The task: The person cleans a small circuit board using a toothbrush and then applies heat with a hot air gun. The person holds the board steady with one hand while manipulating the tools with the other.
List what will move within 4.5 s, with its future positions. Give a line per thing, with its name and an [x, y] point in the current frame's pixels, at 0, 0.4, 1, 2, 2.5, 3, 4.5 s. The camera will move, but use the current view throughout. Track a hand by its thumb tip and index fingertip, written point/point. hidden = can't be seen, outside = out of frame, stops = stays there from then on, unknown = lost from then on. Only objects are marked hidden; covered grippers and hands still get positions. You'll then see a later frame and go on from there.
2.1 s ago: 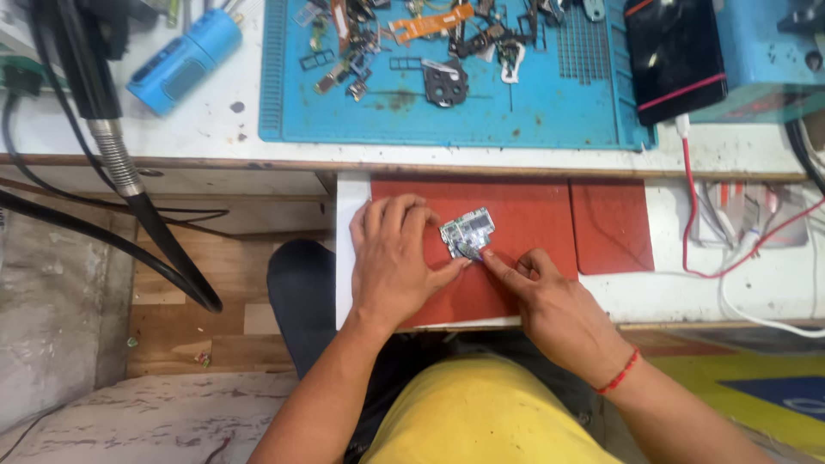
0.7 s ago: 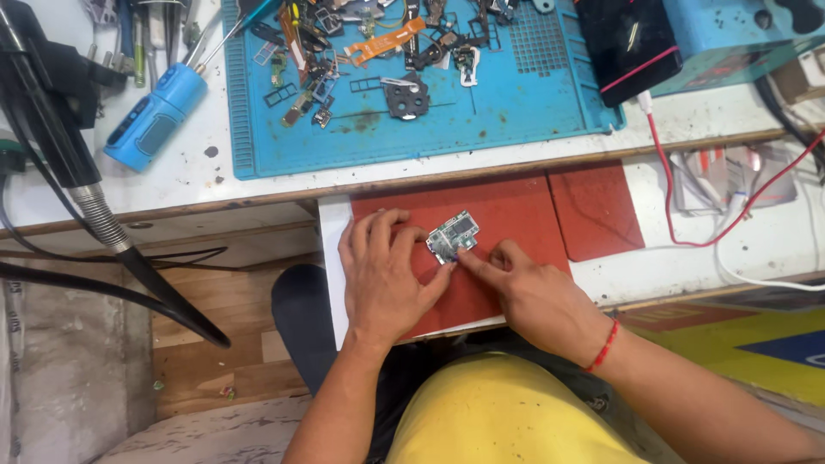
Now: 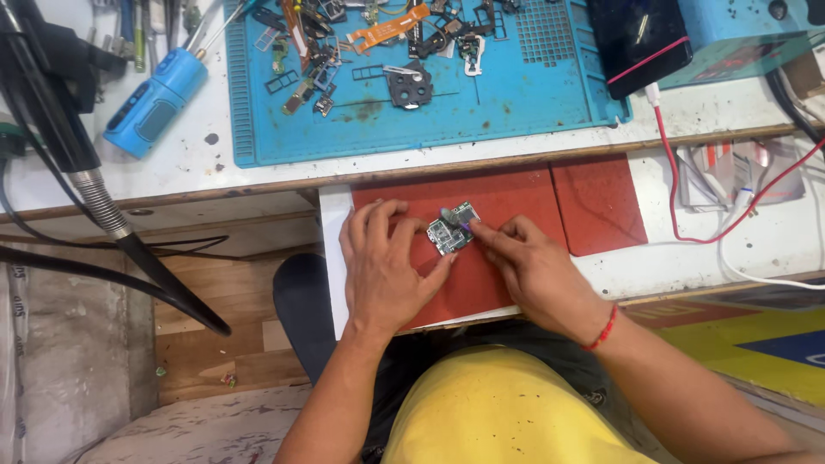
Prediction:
purple and teal toothbrush: [469, 229] [436, 276] [461, 283] [414, 247] [423, 256] [428, 247] [440, 246]
left hand: [449, 259]/[421, 230] [425, 261]/[454, 269] [452, 298]/[470, 272] [410, 276]/[407, 251] [408, 294]/[415, 255] [416, 284]/[414, 251] [417, 278]/[431, 245]
right hand: [495, 256]/[471, 221] [460, 303]/[460, 279] [481, 232]/[462, 224] [477, 248]/[467, 206] [478, 246]/[462, 211] [475, 246]/[464, 210] [478, 250]/[472, 200]

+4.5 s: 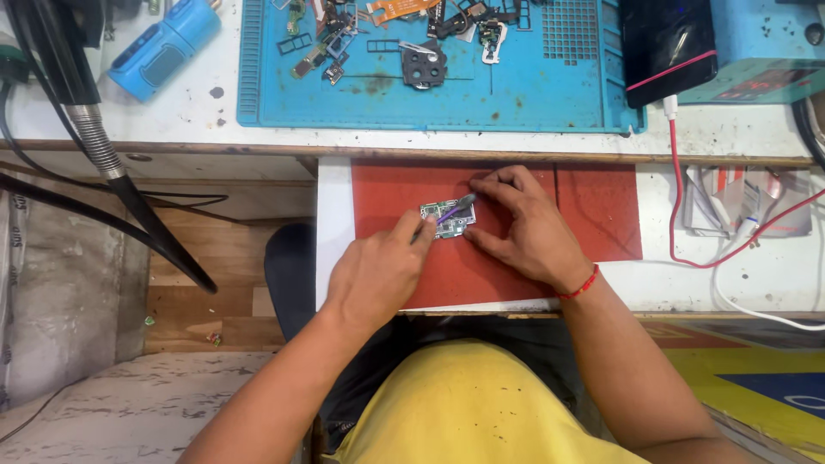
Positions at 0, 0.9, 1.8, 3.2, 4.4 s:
purple and teal toothbrush: [433, 223] [423, 221] [432, 231] [407, 248] [425, 246]
left hand: [405, 252]/[424, 221] [389, 254]/[410, 219] [411, 267]/[425, 232] [379, 283]/[397, 250] [390, 280]/[414, 244]
right hand: [471, 233]/[473, 182] [471, 231]/[475, 182] [470, 236]/[473, 186] [471, 238]/[466, 198] [461, 234]/[459, 192]

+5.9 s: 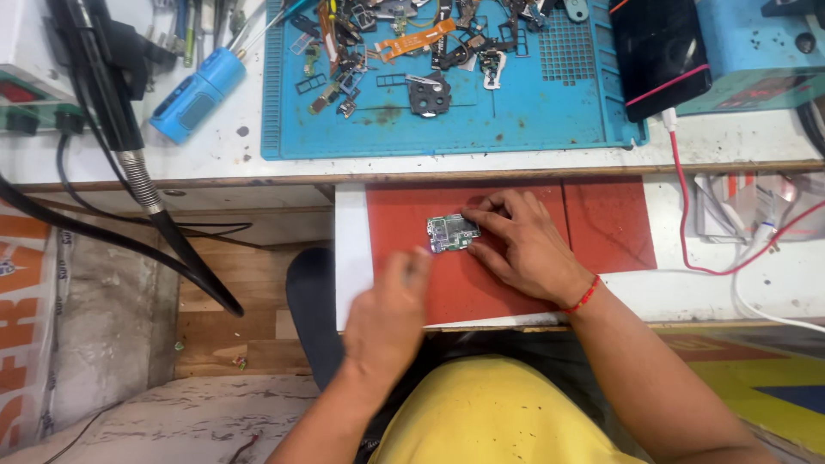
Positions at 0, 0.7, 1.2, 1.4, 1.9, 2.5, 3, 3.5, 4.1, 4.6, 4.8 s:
purple and teal toothbrush: [431, 249] [425, 256] [407, 248] [407, 247] [406, 250] [430, 264] [423, 260] [408, 253] [435, 264] [421, 258] [435, 262]
left hand: [402, 289]/[417, 254] [399, 291]/[413, 258] [391, 285]/[400, 249] [387, 285]/[400, 246] [393, 284]/[399, 251] [409, 302]/[420, 266] [399, 291]/[414, 259] [391, 288]/[397, 253] [410, 305]/[420, 267] [398, 293]/[409, 256] [405, 301]/[420, 262]

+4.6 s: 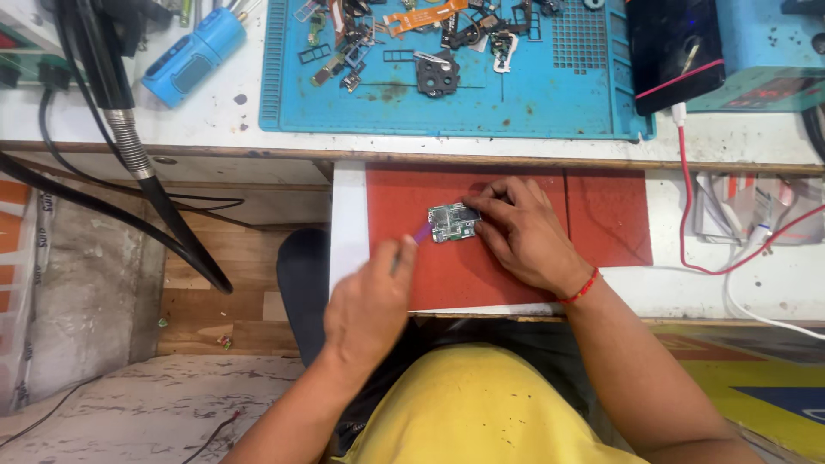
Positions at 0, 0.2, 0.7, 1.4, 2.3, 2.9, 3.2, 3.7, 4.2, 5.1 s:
small green circuit board: [454, 222] [453, 220] [454, 223] [433, 229] [431, 233] [434, 234] [436, 231] [442, 226] stops
purple and teal toothbrush: [418, 238] [431, 244] [429, 257] [480, 274] [471, 237] [479, 235] [463, 251] [463, 257] [460, 248] [471, 263]
left hand: [392, 273]/[405, 236] [398, 282]/[416, 243] [427, 275]/[429, 246] [431, 256]/[408, 214] [430, 255]/[400, 220] [436, 260]/[400, 229] [434, 262]/[401, 227] [442, 262]/[407, 219] [442, 259]/[408, 219] [435, 261]/[415, 228]
right hand: [480, 228]/[466, 199] [479, 227]/[468, 198] [483, 227]/[477, 194] [508, 304]/[484, 259] [495, 273]/[475, 234] [501, 270]/[485, 231] [490, 290]/[469, 250] [490, 286]/[469, 246] [505, 286]/[469, 243] [503, 292]/[471, 253]

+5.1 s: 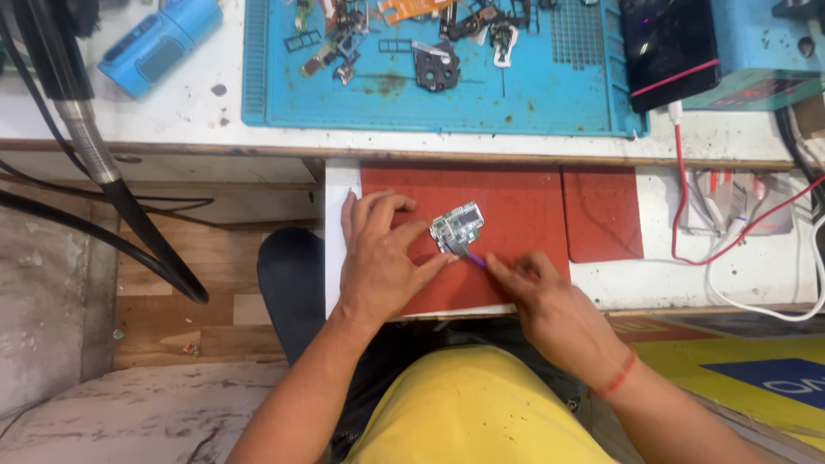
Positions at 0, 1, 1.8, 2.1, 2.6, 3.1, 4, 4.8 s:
small green circuit board: [456, 227] [461, 225] [473, 229] [479, 224] [492, 222] [496, 229] [536, 314] [536, 314]
purple and teal toothbrush: [483, 263] [469, 239] [482, 219] [464, 247] [462, 244] [516, 224] [579, 236] [579, 236]
black hot air gun with hose: [54, 49] [54, 49] [54, 49] [54, 49] [54, 49] [54, 49] [272, 140] [351, 347]
left hand: [449, 263]/[428, 230] [452, 258]/[433, 227] [456, 260]/[432, 229] [451, 257]/[434, 225] [452, 256]/[432, 224] [457, 263]/[432, 217] [284, 170]/[257, 139] [405, 312]/[427, 306]
right hand: [516, 291]/[484, 253] [513, 285]/[474, 237] [519, 257]/[494, 216] [516, 291]/[477, 245] [512, 281]/[475, 236] [532, 251]/[521, 216] [591, 307]/[635, 264] [582, 308]/[517, 245]

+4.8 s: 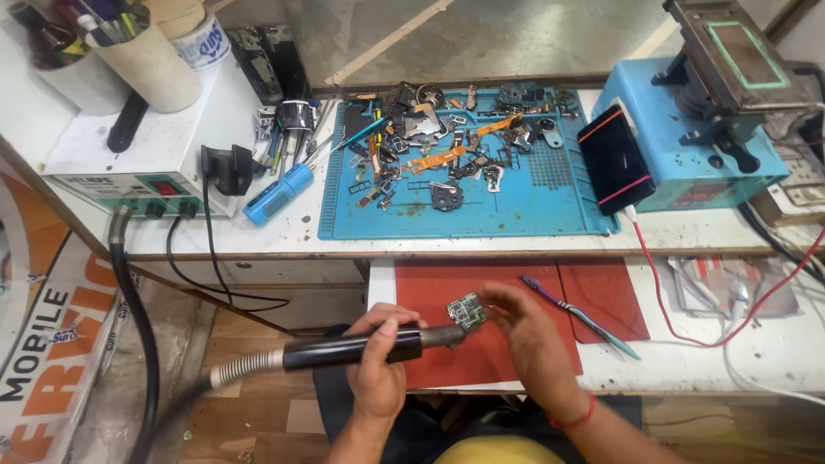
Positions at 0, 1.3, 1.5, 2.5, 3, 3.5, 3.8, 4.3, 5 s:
small green circuit board: [467, 311] [455, 278] [453, 278] [447, 273] [446, 276] [446, 276] [451, 276] [451, 270] [447, 270]
black hot air gun with hose: [361, 347] [381, 292] [375, 292] [378, 298] [362, 295] [369, 292] [378, 299] [372, 299] [369, 299]
left hand: [400, 326]/[418, 327] [411, 274]/[415, 273] [410, 276]/[414, 275] [405, 276]/[411, 274] [395, 269]/[399, 268] [404, 273]/[411, 270] [410, 281]/[413, 276] [401, 274]/[405, 270] [405, 277]/[407, 271]
right hand: [523, 319]/[487, 285] [480, 291]/[470, 256] [480, 293]/[469, 258] [478, 293]/[469, 259] [474, 287]/[471, 259] [478, 286]/[461, 259] [483, 281]/[462, 259] [477, 282]/[466, 255] [475, 282]/[467, 253]

